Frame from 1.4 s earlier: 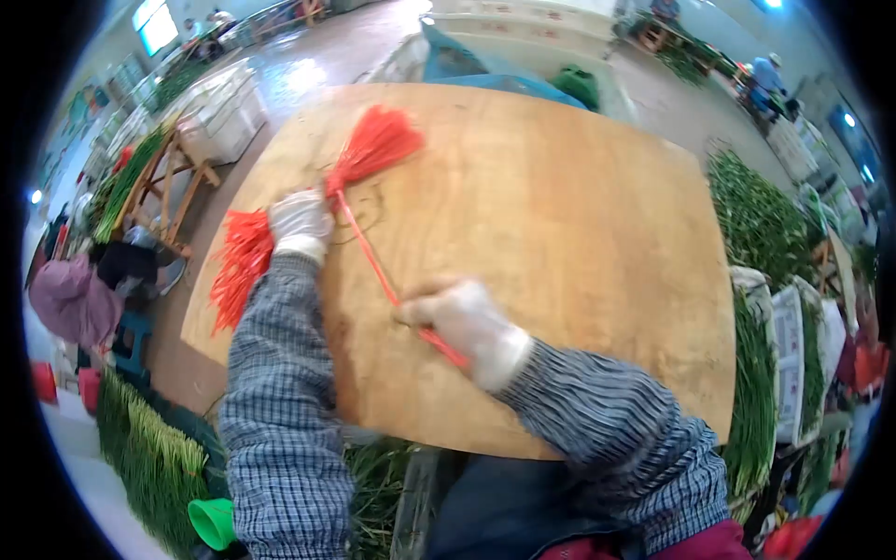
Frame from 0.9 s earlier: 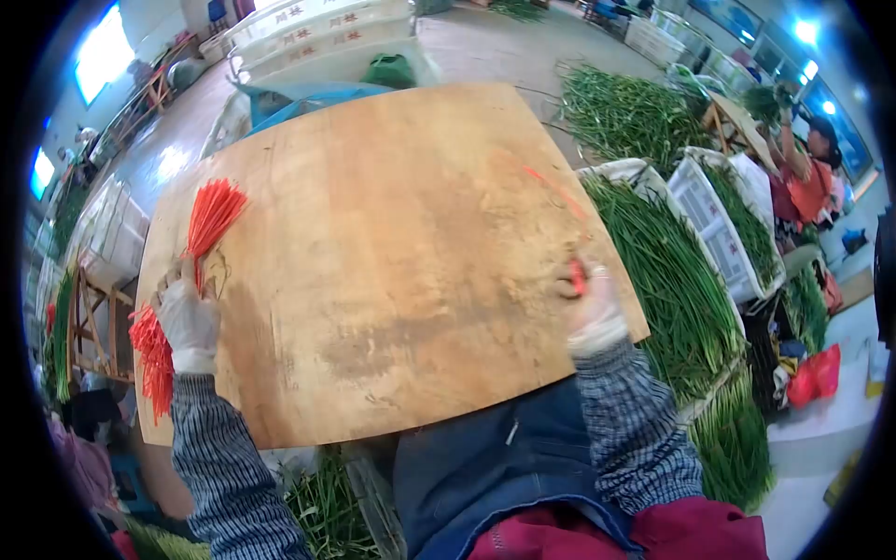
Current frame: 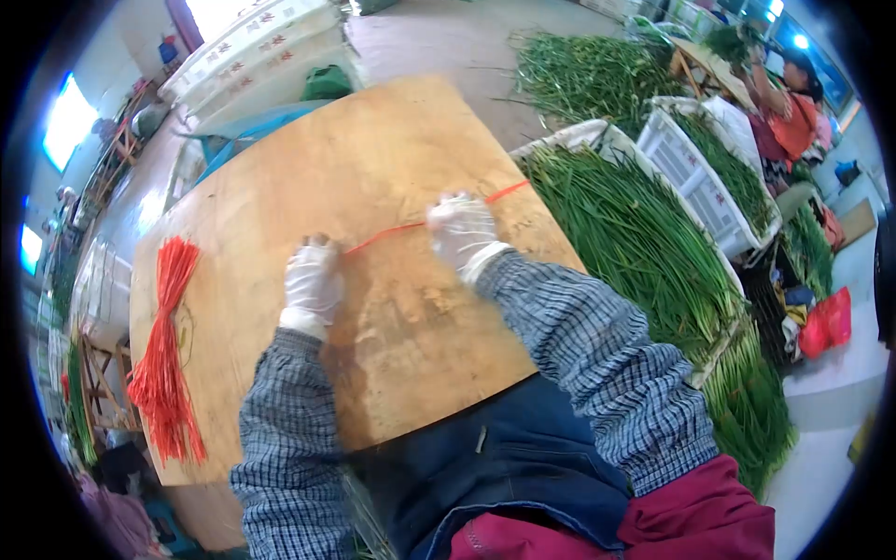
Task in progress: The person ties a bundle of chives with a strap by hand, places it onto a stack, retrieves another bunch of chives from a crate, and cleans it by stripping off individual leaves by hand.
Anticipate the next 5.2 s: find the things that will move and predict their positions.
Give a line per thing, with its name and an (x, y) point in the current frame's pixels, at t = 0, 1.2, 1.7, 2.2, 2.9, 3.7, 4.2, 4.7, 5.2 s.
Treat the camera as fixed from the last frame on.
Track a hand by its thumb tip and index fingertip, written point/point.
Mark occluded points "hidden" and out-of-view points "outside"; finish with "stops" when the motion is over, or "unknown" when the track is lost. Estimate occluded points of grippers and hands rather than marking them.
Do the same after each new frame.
bunch of green chives: hidden (670, 241) (678, 243) (687, 241) (681, 245) (652, 244) (646, 253) (639, 252) (695, 248)
left hand: (338, 260)/(337, 254) (605, 378)/(623, 367) (609, 380)/(627, 371) (613, 375)/(626, 366) (623, 367)/(632, 360) (666, 300)/(666, 306) (650, 301)/(651, 302) (650, 299)/(651, 301) (711, 274)/(712, 277)
right hand: (439, 228)/(439, 219) (718, 308)/(734, 285) (737, 292)/(735, 285) (733, 296)/(735, 296) (720, 309)/(724, 301) (648, 327)/(655, 321) (682, 320)/(690, 314) (677, 307)/(658, 324) (727, 280)/(703, 284)

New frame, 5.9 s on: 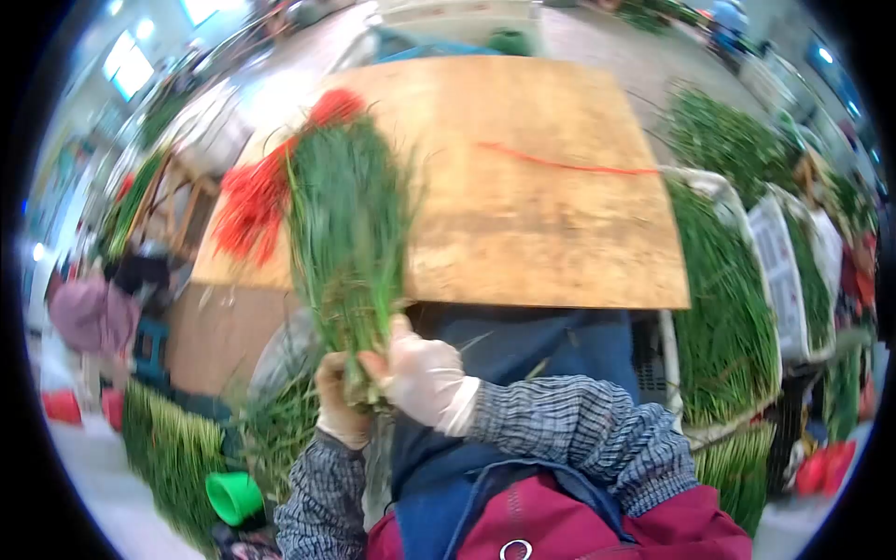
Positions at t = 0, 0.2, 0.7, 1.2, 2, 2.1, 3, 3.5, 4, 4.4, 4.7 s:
bunch of green chives: (350, 245) (334, 272) (336, 274) (339, 271) (343, 286) (345, 290) (210, 208) (243, 38) (241, 28) (242, 47) (295, 67)
left hand: (341, 367)/(359, 349) (323, 377)/(349, 355) (332, 365)/(351, 344) (258, 330)/(273, 334) (327, 302)/(347, 299) (326, 304)/(347, 301) (204, 197)/(219, 158) (249, 57)/(258, 28) (239, 17)/outside (252, 24)/outside (209, 81)/(216, 53)
right hand: (366, 358)/(394, 312) (356, 380)/(379, 333) (375, 338)/(367, 340) (353, 366)/(342, 357) (344, 412)/(338, 397) (354, 400)/(349, 388) (177, 173)/(197, 155) (228, 55)/(242, 37) (194, 18)/(215, 6) (173, 23)/(185, 15) outside

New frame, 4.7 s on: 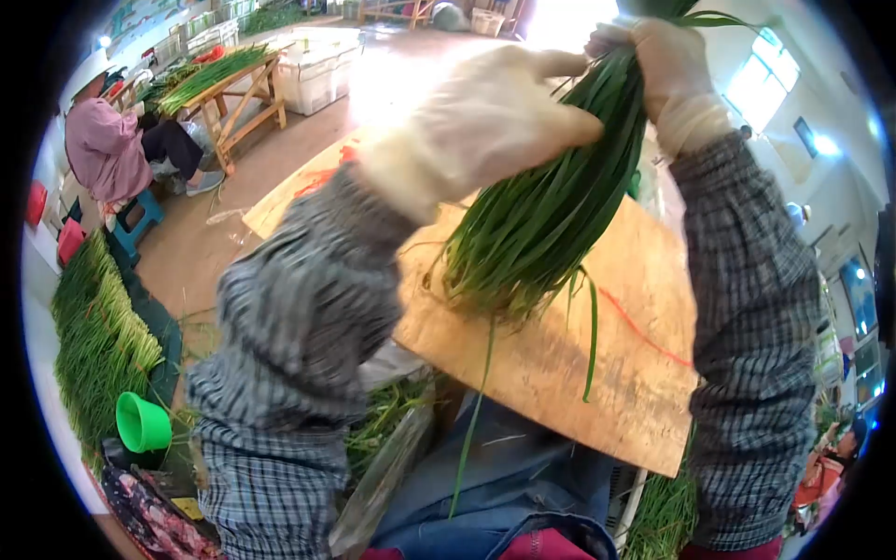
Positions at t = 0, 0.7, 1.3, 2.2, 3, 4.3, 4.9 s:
bunch of green chives: (581, 154) (529, 158) (547, 167) (570, 179) (531, 187) (547, 191) (548, 192)
left hand: (583, 125)/(567, 76) (333, 276)/(330, 244) (350, 177)/(350, 163) (301, 449)/(283, 424) (382, 375)/(393, 350) (524, 331)/(518, 311) (534, 301)/(494, 277)

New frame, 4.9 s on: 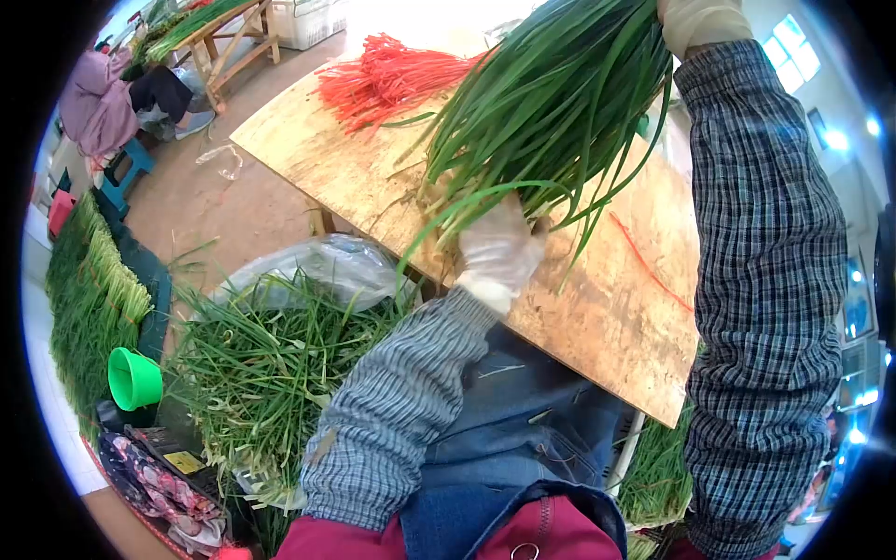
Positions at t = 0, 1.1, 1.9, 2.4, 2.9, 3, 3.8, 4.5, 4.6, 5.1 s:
bunch of green chives: (567, 87) (586, 109) (590, 119) (586, 117) (596, 124) (596, 123) (614, 103) (599, 120) (596, 126) (588, 123)
left hand: (545, 211)/(501, 183) (419, 296)/(428, 280) (528, 246)/(519, 234) (551, 235)/(530, 239) (260, 397)/(250, 387) (310, 385)/(306, 369) (504, 184)/(501, 171) (451, 227)/(458, 216) (414, 259)/(420, 248) (383, 340)/(396, 317)

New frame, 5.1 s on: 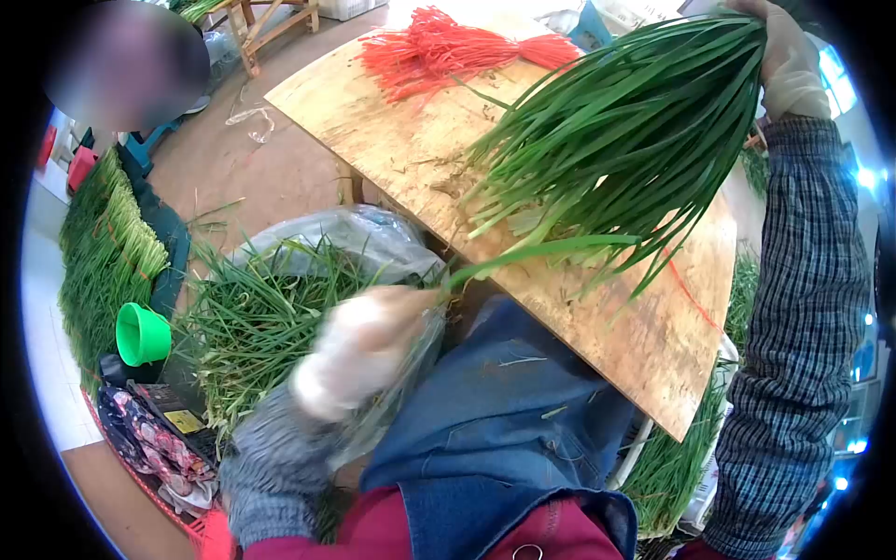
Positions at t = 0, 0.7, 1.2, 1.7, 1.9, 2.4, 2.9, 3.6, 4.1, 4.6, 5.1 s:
bunch of green chives: (647, 119) (654, 112) (657, 129) (667, 130) (666, 136) (663, 135) (661, 149) (674, 152) (687, 151) (517, 238) (576, 266)
left hand: (412, 318)/(429, 295) (541, 170)/(537, 156) (403, 213)/(404, 214) (545, 226)/(536, 219) (539, 226)/(528, 216) (498, 246)/(496, 233) (325, 338)/(325, 317) (528, 214)/(523, 192) (518, 215)/(508, 183) (332, 320)/(335, 305) (337, 306)/(342, 286)
right hand: outside (738, 9)/(726, 10) (769, 25)/(754, 22) (776, 22)/(754, 20) (776, 24)/(747, 25) (774, 25)/(760, 19) (776, 33)/(763, 31) (783, 43)/(773, 42) unknown

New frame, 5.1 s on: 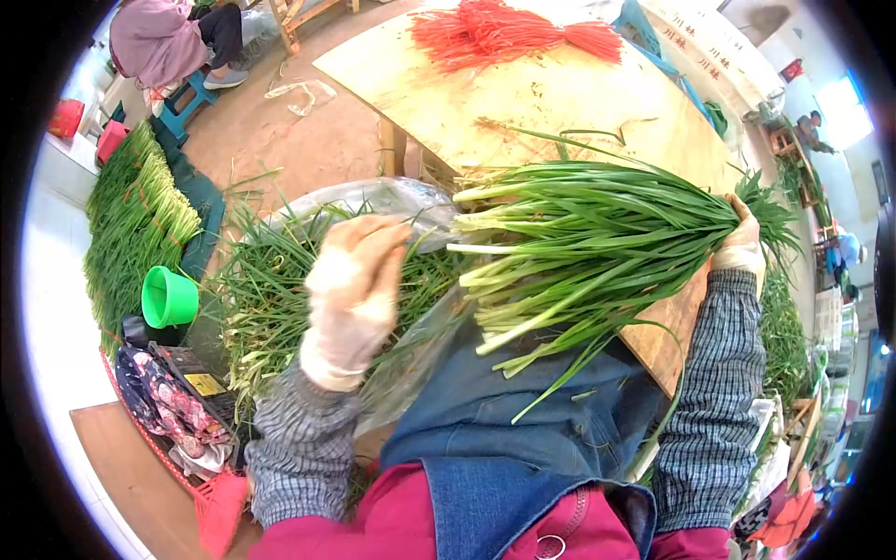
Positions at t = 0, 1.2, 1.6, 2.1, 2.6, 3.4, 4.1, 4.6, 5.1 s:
bunch of green chives: (616, 245) (624, 248) (619, 255) (629, 260) (635, 262) (634, 285) (642, 298) (638, 302) (645, 307)
left hand: (389, 247)/(398, 224) (482, 228)/(483, 221) (316, 256)/(316, 243) (498, 239)/(503, 234) (368, 75)/(394, 98) (262, 295)/(260, 280) (485, 305)/(493, 299) (335, 302)/(346, 286) (509, 290)/(508, 288)
right hand: (734, 196)/(728, 194) (755, 184)/(746, 176) (758, 185)/(748, 177) (769, 180)/(759, 168) (775, 187)/(763, 170) (784, 216)/(778, 201) (792, 235)/(787, 222) (791, 243)/(788, 233) (792, 252)/(788, 239)

